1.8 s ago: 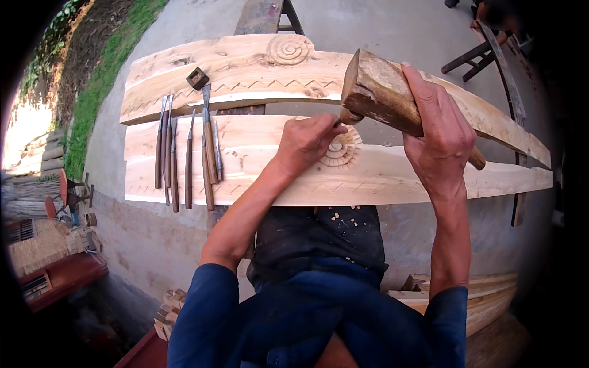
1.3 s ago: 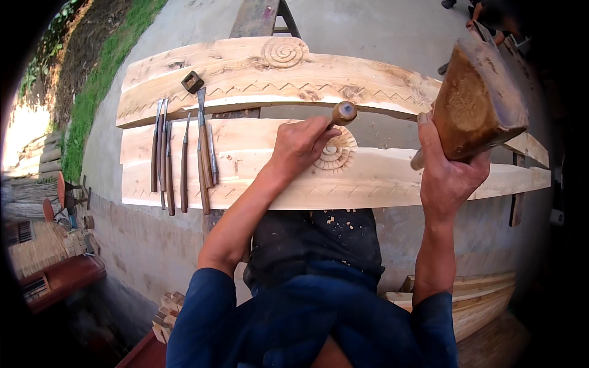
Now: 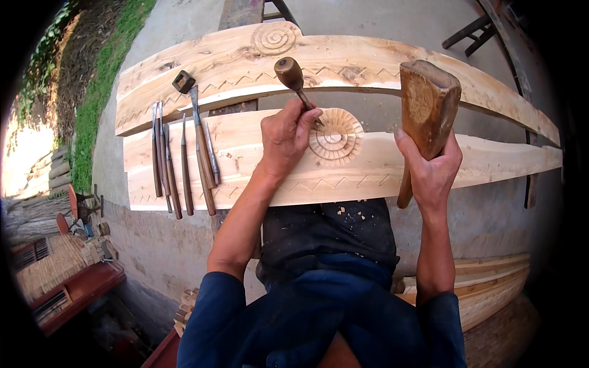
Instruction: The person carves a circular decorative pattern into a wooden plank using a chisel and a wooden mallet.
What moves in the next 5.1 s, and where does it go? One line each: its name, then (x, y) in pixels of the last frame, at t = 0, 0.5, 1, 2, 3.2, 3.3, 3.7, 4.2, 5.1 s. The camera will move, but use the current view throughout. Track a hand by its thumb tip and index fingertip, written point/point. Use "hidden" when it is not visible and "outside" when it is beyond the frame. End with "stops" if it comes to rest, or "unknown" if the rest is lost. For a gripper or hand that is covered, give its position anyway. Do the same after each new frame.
wooden mallet: (425, 124) (422, 123) (460, 107) (390, 98) (402, 140) (399, 139) stops
carving chisel with a bulbous wooden handle: (302, 95) (305, 97) (324, 112) (328, 124) (164, 94) (157, 95) (143, 91) (149, 84) (294, 102)
left hand: (315, 109)/(312, 108) (318, 111)/(313, 111) (327, 120)/(320, 114) (333, 121)/(328, 115) (188, 85)/(188, 86) (178, 85)/(177, 86) (156, 81)/(158, 85) (168, 76)/(169, 80) (313, 113)/(312, 111)
right hand: (399, 132)/(414, 118) (397, 132)/(412, 114) (415, 119)/(443, 99) (416, 102)/(419, 57) (394, 136)/(395, 131) (390, 137)/(393, 131) stops

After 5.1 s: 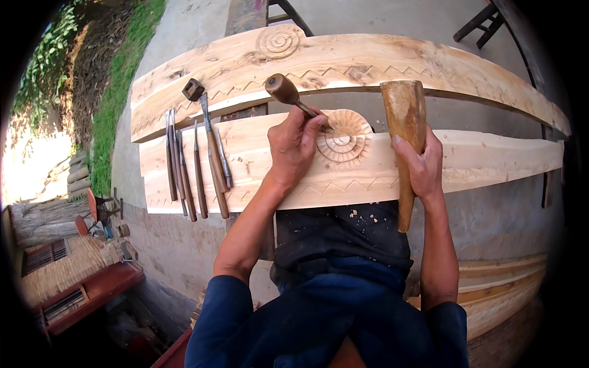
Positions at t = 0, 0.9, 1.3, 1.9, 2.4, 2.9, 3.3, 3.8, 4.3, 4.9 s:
wooden mallet: (406, 141) (393, 101) (400, 98) (480, 131) (474, 123) (466, 119) (432, 104) (395, 100) (493, 91) (467, 112)
carving chisel with a bulbous wooden handle: (301, 105) (325, 116) (331, 120) (289, 108) (295, 109) (306, 113) (320, 120) (326, 122) (334, 120) (307, 116)
left hand: (320, 116)/(319, 114) (336, 122)/(324, 128) (333, 126)/(331, 124) (312, 118)/(310, 116) (319, 119)/(314, 117) (320, 122)/(318, 122) (329, 125)/(324, 125) (333, 125)/(327, 124) (335, 127)/(329, 127) (320, 123)/(314, 122)
right hand: (397, 138)/(401, 128) (422, 112)/(418, 57) (418, 108)/(409, 60) (441, 132)/(460, 113) (431, 133)/(450, 110) (425, 130)/(444, 110) (400, 118)/(441, 71) (414, 112)/(385, 56) (432, 111)/(483, 60) (428, 126)/(446, 112)

